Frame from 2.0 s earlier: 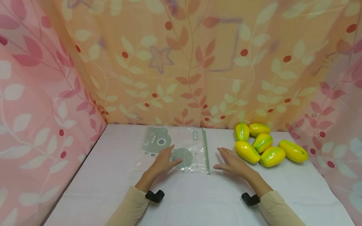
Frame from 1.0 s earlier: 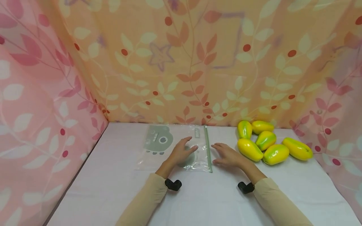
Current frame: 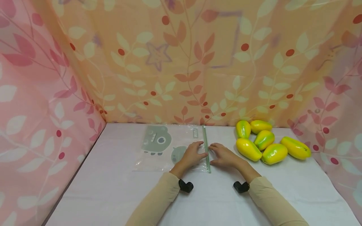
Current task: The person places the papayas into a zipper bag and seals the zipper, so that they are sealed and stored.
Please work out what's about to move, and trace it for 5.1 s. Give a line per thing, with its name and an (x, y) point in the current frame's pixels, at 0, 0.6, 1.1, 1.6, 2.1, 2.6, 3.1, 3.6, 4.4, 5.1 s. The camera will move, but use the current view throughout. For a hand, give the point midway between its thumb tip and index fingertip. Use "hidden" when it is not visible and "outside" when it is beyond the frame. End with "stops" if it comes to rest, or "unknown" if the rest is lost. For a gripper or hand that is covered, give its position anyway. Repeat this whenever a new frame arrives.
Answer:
left hand: (205, 149) (205, 150) (207, 152) (205, 151) (204, 151) (204, 155) (202, 153) (201, 154) (202, 156) (202, 158)
right hand: (209, 156) (207, 157) (207, 157) (206, 157) (206, 157) (206, 157) (206, 157) (206, 157) (206, 157) (216, 150)

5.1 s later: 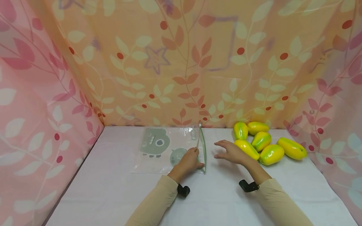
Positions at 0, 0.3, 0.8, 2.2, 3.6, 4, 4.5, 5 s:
right hand: (214, 151) (223, 146) (246, 139) (244, 149) (246, 148) unknown

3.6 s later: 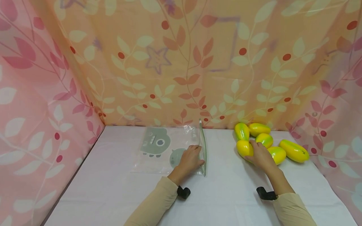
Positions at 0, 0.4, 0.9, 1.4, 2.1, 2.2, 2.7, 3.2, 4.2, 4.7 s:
yellow-green papaya: (248, 151) (248, 151) (249, 151) (247, 151) (233, 145) (231, 145) (221, 142) (217, 141) (213, 141) (210, 140)

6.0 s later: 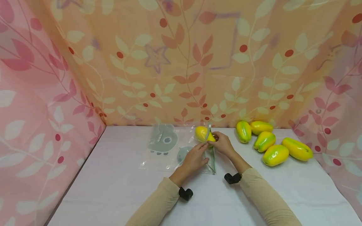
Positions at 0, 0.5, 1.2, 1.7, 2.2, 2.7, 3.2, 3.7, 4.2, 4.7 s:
yellow-green papaya: (205, 134) (205, 136) (205, 136) (205, 136) (203, 136) (204, 136) (202, 135) (200, 137) (197, 135) (196, 136)
right hand: (209, 138) (209, 139) (209, 140) (209, 140) (208, 139) (208, 140) (208, 138) (207, 140) (206, 139) (217, 134)

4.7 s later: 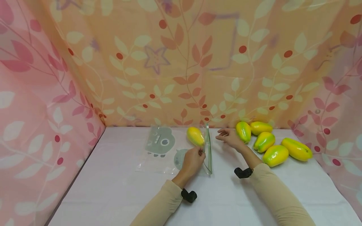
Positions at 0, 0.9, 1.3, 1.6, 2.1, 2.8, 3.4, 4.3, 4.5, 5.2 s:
yellow-green papaya: (244, 132) (244, 132) (243, 132) (243, 133) (242, 132) (241, 132) (236, 132) (220, 142) (217, 144) (209, 143)
right hand: (217, 135) (243, 126) (245, 127) (244, 127) (243, 127) (242, 129) (238, 129) (221, 139) (217, 141) (210, 140)

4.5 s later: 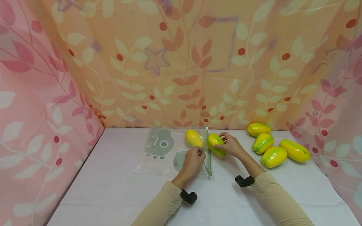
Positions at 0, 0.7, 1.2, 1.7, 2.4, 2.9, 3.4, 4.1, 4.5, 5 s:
yellow-green papaya: (217, 145) (209, 144) (205, 144) (204, 145) (199, 143) (196, 141) stops
right hand: (216, 142) (209, 141) (208, 141) (206, 143) (205, 144) (203, 143) (210, 141) (235, 134) (250, 133) (265, 135)

